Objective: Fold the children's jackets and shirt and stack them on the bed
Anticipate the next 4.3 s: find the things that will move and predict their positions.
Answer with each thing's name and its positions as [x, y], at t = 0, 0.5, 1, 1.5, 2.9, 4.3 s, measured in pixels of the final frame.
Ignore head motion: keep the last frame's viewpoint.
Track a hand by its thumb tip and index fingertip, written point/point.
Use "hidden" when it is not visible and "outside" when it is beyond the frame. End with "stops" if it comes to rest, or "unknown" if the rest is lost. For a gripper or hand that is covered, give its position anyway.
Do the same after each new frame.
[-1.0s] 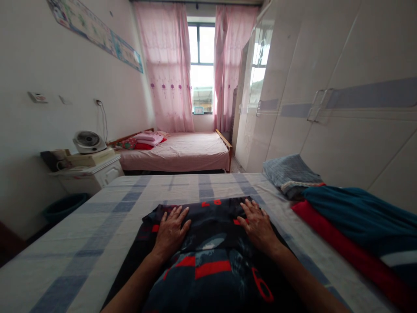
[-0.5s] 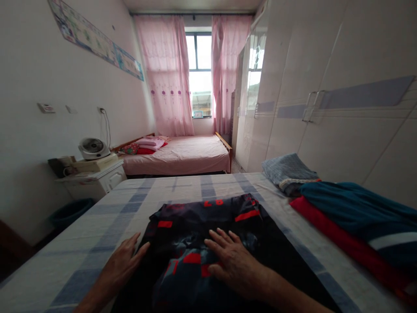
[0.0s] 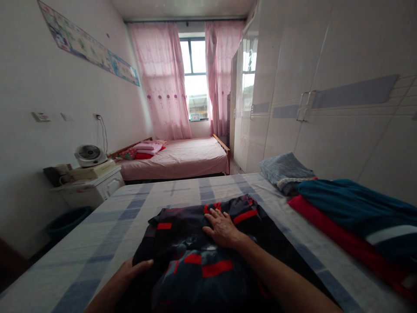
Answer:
black shirt with red and gray print: [212, 259] [213, 257] [256, 253] [258, 249] [392, 201] [363, 204]
left hand: [160, 258]/[157, 261] [160, 248]/[160, 238] [265, 222]/[263, 202] [278, 300]/[279, 269] [255, 277]/[263, 258] unknown
right hand: [203, 225]/[205, 213] [203, 237]/[202, 219] unknown

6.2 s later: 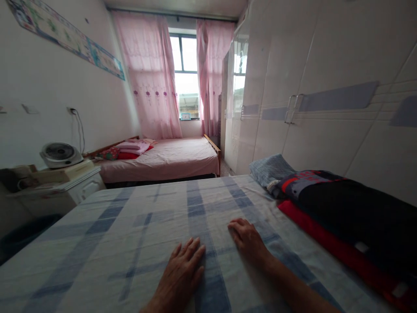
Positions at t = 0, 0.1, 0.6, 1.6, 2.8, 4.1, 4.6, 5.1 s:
black shirt with red and gray print: [349, 213] [349, 213] [349, 213] [344, 210] [217, 243] [146, 225] [140, 248] [28, 245]
left hand: [197, 265]/[206, 248] [198, 266]/[206, 248] [198, 266]/[206, 248] [199, 267]/[206, 248] [193, 247]/[191, 226] [95, 127]/[102, 134] [128, 195]/[129, 190] [25, 196]/[38, 182]
right hand: [234, 231]/[227, 229] [234, 230]/[227, 229] [234, 231]/[227, 229] [351, 200]/[362, 211] [259, 207]/[256, 213] [259, 211]/[257, 214] stops

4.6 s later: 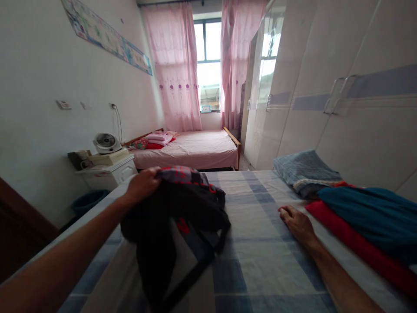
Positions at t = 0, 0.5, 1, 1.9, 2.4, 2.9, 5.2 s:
black shirt with red and gray print: [173, 222] [99, 206] [97, 229] [91, 230] stops
teal jacket with white stripe: [375, 222] [375, 222] [375, 222] outside [287, 194] [209, 240] [74, 228]
left hand: [160, 179]/[160, 175] [93, 172]/[99, 162] [132, 218]/[134, 207] [192, 231]/[196, 224] [191, 230]/[195, 222] [171, 217]/[174, 211] [114, 225]/[113, 225]
right hand: [282, 210]/[279, 212] [282, 211]/[279, 212] [282, 211]/[279, 212] [371, 203]/[379, 213] [310, 150]/[312, 165] [267, 184]/[266, 191] [282, 212]/[278, 210]

